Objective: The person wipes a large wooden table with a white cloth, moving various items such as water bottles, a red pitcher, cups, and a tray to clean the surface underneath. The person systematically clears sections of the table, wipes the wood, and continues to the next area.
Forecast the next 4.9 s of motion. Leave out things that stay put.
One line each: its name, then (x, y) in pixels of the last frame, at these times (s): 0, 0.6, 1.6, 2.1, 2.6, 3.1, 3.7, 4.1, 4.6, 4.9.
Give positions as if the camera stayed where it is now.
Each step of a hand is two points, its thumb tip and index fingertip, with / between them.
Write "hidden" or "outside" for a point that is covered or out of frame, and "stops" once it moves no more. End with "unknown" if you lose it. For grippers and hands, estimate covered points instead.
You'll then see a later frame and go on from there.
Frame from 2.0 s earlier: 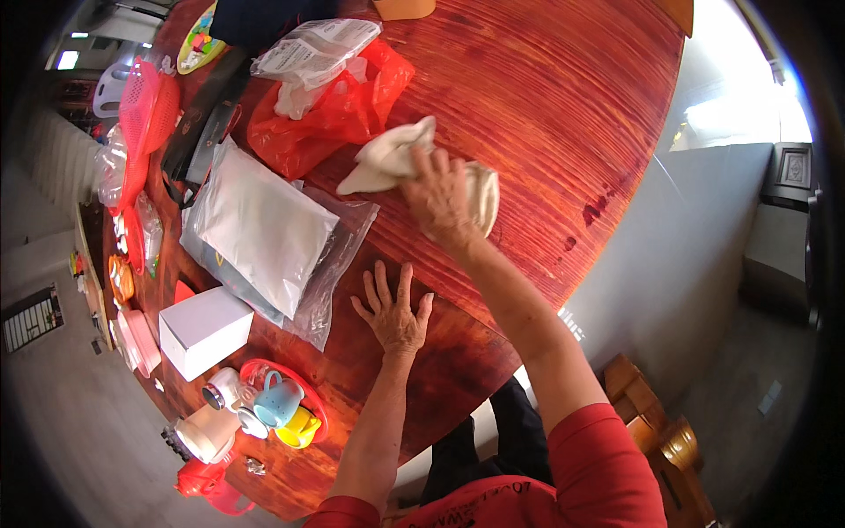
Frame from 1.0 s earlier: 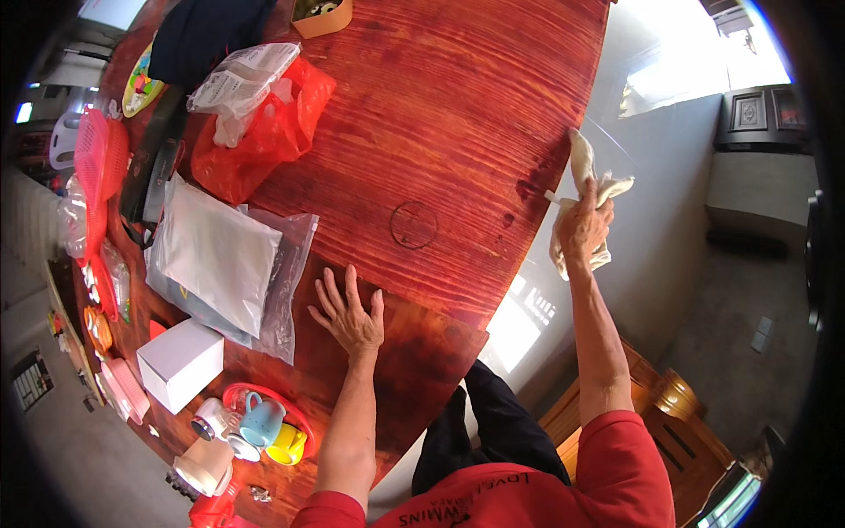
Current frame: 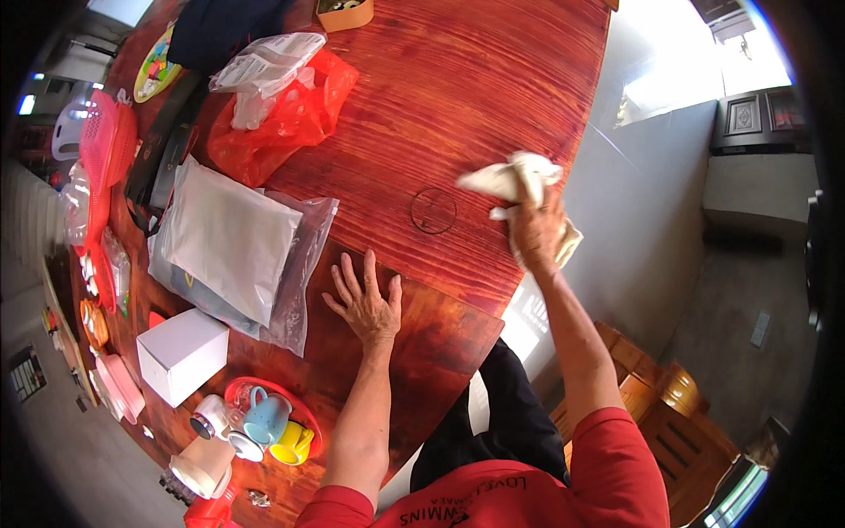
white cloth: (528, 195) (466, 108) (420, 169) (456, 178) (533, 145) (464, 264) (474, 120) (421, 261) (501, 116) (544, 96)
right hand: (519, 208)/(520, 178) (455, 112)/(447, 88) (423, 186)/(402, 166) (443, 189)/(441, 177) (525, 153)/(521, 123) (461, 286)/(454, 267) (464, 122)/(456, 103) (420, 286)/(408, 277) (491, 122)/(479, 103) (537, 99)/(533, 76)

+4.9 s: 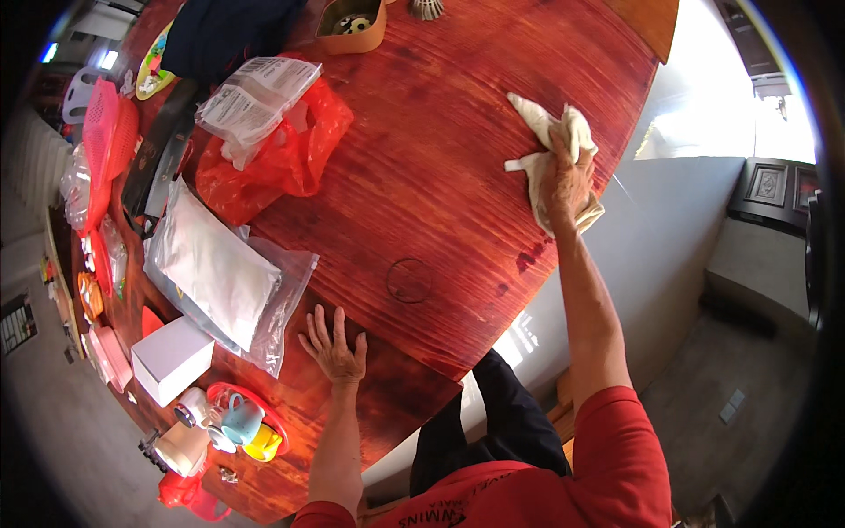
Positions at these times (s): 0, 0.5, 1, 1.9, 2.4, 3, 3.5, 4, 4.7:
white cloth: (560, 158) (457, 310) (545, 212) (526, 126) (462, 194) (477, 114) (406, 98) (462, 238) (567, 82)
left hand: (364, 332)/(337, 308) (359, 326)/(334, 302) (363, 313)/(335, 296) (400, 243)/(366, 224) stops
right hand: (552, 160)/(553, 132) (451, 335)/(450, 326) (540, 219)/(534, 194) (519, 129)/(512, 102) (452, 214)/(448, 201) (472, 118)/(463, 103) (392, 107)/(373, 84) (462, 275)/(455, 234) (559, 80)/(564, 54)

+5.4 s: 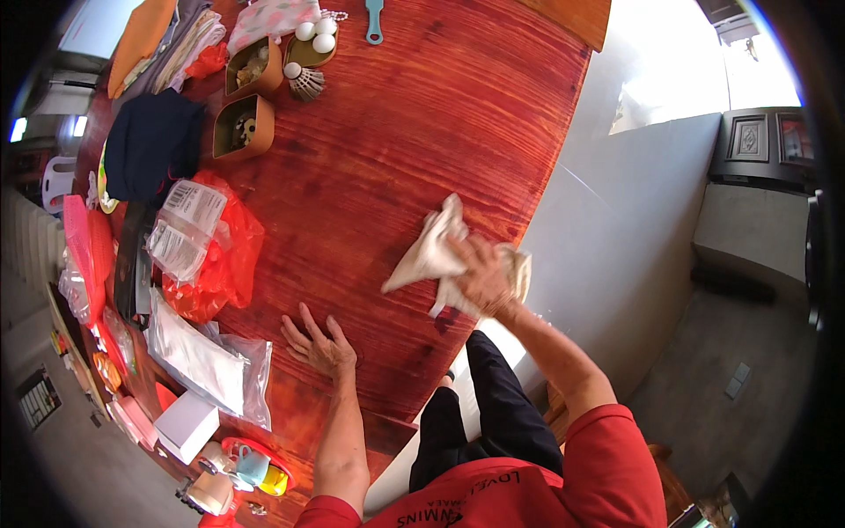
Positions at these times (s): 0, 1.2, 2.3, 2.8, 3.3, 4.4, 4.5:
white cloth: (456, 261) (398, 313) (508, 67) (374, 229) (453, 232) (459, 91) (455, 81)
left hand: (328, 317)/(300, 305) (335, 315)/(306, 303) (335, 327)/(305, 318) (330, 322)/(303, 311) (330, 315)/(303, 303) (397, 176)/(360, 156) (408, 173)/(364, 155)
right hand: (449, 278)/(447, 264) (398, 355)/(399, 334) (502, 70)/(498, 42) (368, 257)/(363, 246) (455, 251)/(453, 240) (453, 107)/(447, 97) (449, 95)/(445, 87)

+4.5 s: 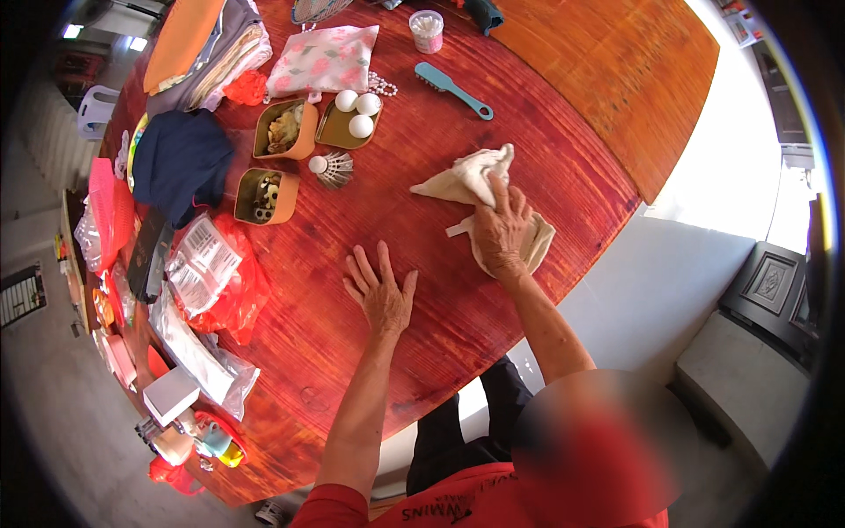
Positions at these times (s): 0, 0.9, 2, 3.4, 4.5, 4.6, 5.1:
white cloth: (488, 201) (573, 202) (552, 163) (446, 115) (560, 42) (541, 32) (627, 85)
light blue hairbrush: (453, 88) (453, 88) (453, 88) (412, 165) (417, 100) stops
left hand: (414, 273)/(379, 244) (434, 302)/(374, 240) (433, 310)/(374, 252) (426, 193)/(409, 189) (510, 157)/(489, 128) (507, 158)/(488, 128) (503, 153)/(483, 125)
right hand: (477, 214)/(477, 204) (559, 206)/(565, 183) (543, 170)/(541, 155) (445, 135)/(424, 126) (551, 40)/(550, 30) (526, 39)/(523, 34) (618, 86)/(619, 67)

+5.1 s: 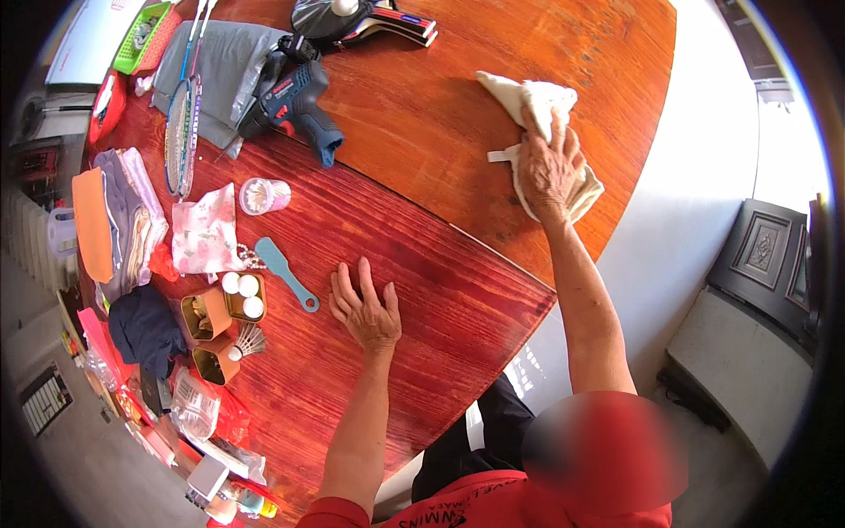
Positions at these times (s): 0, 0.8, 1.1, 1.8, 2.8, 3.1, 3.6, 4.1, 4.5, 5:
white cloth: (541, 139) (444, 325) (460, 321) (597, 169) (430, 163) (393, 107) (512, 84) (469, 195) (494, 179) (496, 59)
left hand: (391, 283)/(363, 260) (423, 348)/(393, 316) (433, 364)/(394, 317) (427, 379)/(387, 335) (440, 379)/(404, 338) (442, 385)/(408, 349) (439, 387)/(401, 348) (437, 377)/(400, 335) (432, 352)/(402, 322) (525, 199)/(439, 166)
right hand: (528, 143)/(528, 113) (433, 350)/(435, 339) (451, 342)/(453, 322) (587, 173)/(590, 147) (421, 185)/(415, 171) (377, 129)/(356, 114) (498, 98)/(493, 80) (458, 218)/(450, 204) (488, 205)/(482, 193) (487, 75)/(475, 63)

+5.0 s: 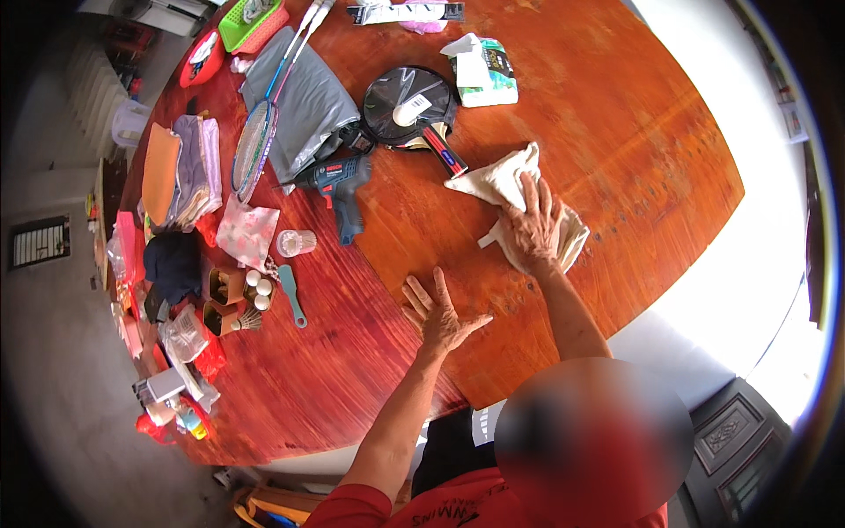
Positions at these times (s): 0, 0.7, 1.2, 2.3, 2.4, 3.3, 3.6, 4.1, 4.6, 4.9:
white cloth: (522, 202) (546, 200) (534, 308) (544, 331) (560, 318) (553, 304) (570, 252) (541, 169) (614, 145) (654, 169)
right hand: (505, 214)/(502, 198) (534, 214)/(531, 199) (521, 329)/(523, 311) (557, 337)/(551, 317) (573, 331)/(564, 308) (521, 320)/(526, 290) (539, 266)/(544, 230) (513, 181)/(509, 147) (595, 138)/(595, 113) (633, 160)/(644, 138)

